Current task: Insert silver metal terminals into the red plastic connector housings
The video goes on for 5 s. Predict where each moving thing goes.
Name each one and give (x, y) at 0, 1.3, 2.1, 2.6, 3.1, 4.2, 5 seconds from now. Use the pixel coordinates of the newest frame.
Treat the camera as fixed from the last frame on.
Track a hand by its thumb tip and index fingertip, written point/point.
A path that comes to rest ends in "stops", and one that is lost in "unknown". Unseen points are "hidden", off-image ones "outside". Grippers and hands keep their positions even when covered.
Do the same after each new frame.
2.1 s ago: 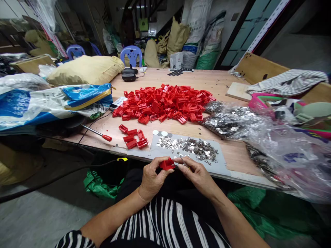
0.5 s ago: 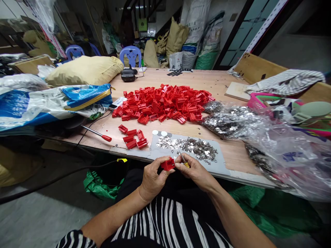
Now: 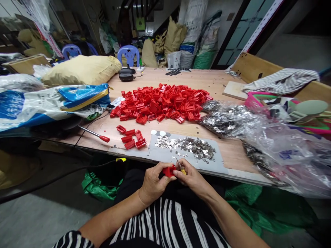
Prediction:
red plastic connector housing: (169, 172) (154, 154) (156, 156) (157, 157) (153, 153) (153, 154) (156, 155)
small yellow-handled screwdriver: (182, 168) (175, 148) (169, 158) (171, 157) (168, 157) (169, 158) (171, 157)
left hand: (175, 175)/(174, 166) (158, 157)/(154, 150) (159, 155)/(158, 145) (160, 157)/(159, 147) (158, 157)/(156, 146) (159, 159)/(159, 150) (159, 159)/(162, 151)
right hand: (173, 169)/(177, 169) (173, 150)/(173, 151) (166, 159)/(165, 161) (165, 160)/(164, 158) (164, 159)/(159, 156) (167, 159)/(162, 156) (166, 161)/(161, 162)

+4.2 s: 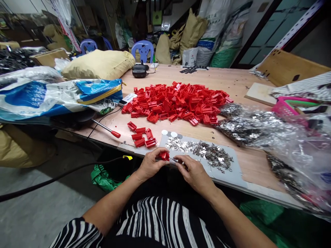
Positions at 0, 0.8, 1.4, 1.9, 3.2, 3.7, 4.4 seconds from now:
red plastic connector housing: (164, 156) (167, 158) (165, 156) (171, 161) (154, 141) (154, 142) (153, 144)
red plastic connector housing: (193, 121) (193, 121) (193, 121) (193, 121) (192, 123) (175, 144) (172, 161)
small yellow-handled screwdriver: (179, 162) (182, 162) (184, 161) hidden hidden hidden (196, 159)
left hand: (170, 162)/(170, 152) (169, 162)/(172, 153) (170, 159)/(168, 150) (167, 155)/(169, 156) (156, 148)/(157, 143) (168, 156)/(170, 144) (176, 167)/(170, 155)
right hand: (178, 163)/(173, 159) (176, 164)/(171, 165) (183, 162)/(178, 159) (177, 166)/(170, 155) (191, 130)/(188, 125) (180, 152)/(173, 148) (195, 160)/(191, 156)

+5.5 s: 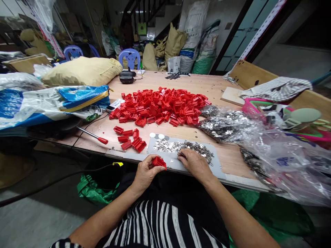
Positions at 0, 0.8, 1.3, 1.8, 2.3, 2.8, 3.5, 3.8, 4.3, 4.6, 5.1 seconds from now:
red plastic connector housing: (159, 163) (158, 161) (160, 165) (159, 166) (157, 165) (157, 166) (160, 169) (161, 170) (159, 166) (160, 168) (161, 170)
small yellow-handled screwdriver: hidden (185, 159) (172, 165) (171, 165) (173, 162) (175, 164) (176, 163) (175, 164) (175, 163) (174, 164) (176, 166)
left hand: (165, 167)/(161, 158) (164, 165)/(160, 156) (164, 168)/(164, 158) (165, 170)/(163, 159) (163, 169)/(160, 158) (164, 170)/(161, 159) (166, 172)/(164, 161) (167, 174)/(166, 163) (165, 171)/(162, 160) (166, 173)/(164, 162) (167, 176)/(165, 165)
right hand: (180, 156)/(180, 157) (176, 159)/(177, 159) (171, 166)/(166, 165) (169, 165)/(164, 167) (169, 164)/(164, 163) (166, 164)/(169, 168) (167, 164)/(172, 167) (165, 167)/(172, 168) (167, 164)/(171, 166) (165, 167)/(170, 167) (167, 169)/(166, 166)

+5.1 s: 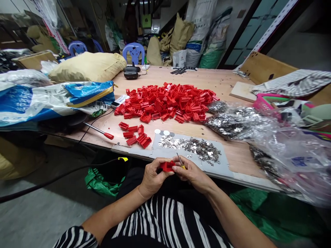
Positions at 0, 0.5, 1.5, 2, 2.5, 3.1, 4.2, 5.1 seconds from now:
red plastic connector housing: (168, 167) (167, 167) (161, 157) (164, 158) (167, 160) (163, 155) stops
small yellow-handled screwdriver: (182, 163) (180, 165) (180, 155) (179, 160) (181, 161) (176, 162) hidden hidden
left hand: (173, 172)/(171, 161) (172, 173)/(168, 163) (165, 158)/(162, 147) (166, 160)/(164, 147) (169, 163)/(168, 150) (166, 160)/(169, 150) (162, 152)/(160, 154) (164, 154)/(161, 157)
right hand: (172, 166)/(171, 163) (174, 170)/(171, 166) (173, 155)/(172, 156) (171, 161)/(172, 164) (172, 165)/(171, 161) (173, 161)/(170, 161) (171, 161)/(165, 151) (172, 154)/(164, 155)

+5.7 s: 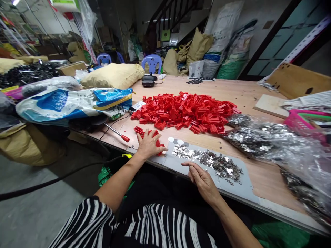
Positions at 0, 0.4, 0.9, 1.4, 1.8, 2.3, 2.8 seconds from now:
bunch of red connector housings: (154, 141) (150, 146) (134, 151) (123, 155) hidden hidden hidden
red plastic connector housing: (139, 130) (139, 130) (139, 130) (139, 130) (139, 130) (137, 129) (129, 144)
left hand: (165, 148)/(161, 137) (156, 152)/(153, 145) (140, 156)/(136, 152) (122, 158)/(122, 155) (125, 159)/(124, 156) (149, 142)/(148, 131) (137, 154)/(137, 148)

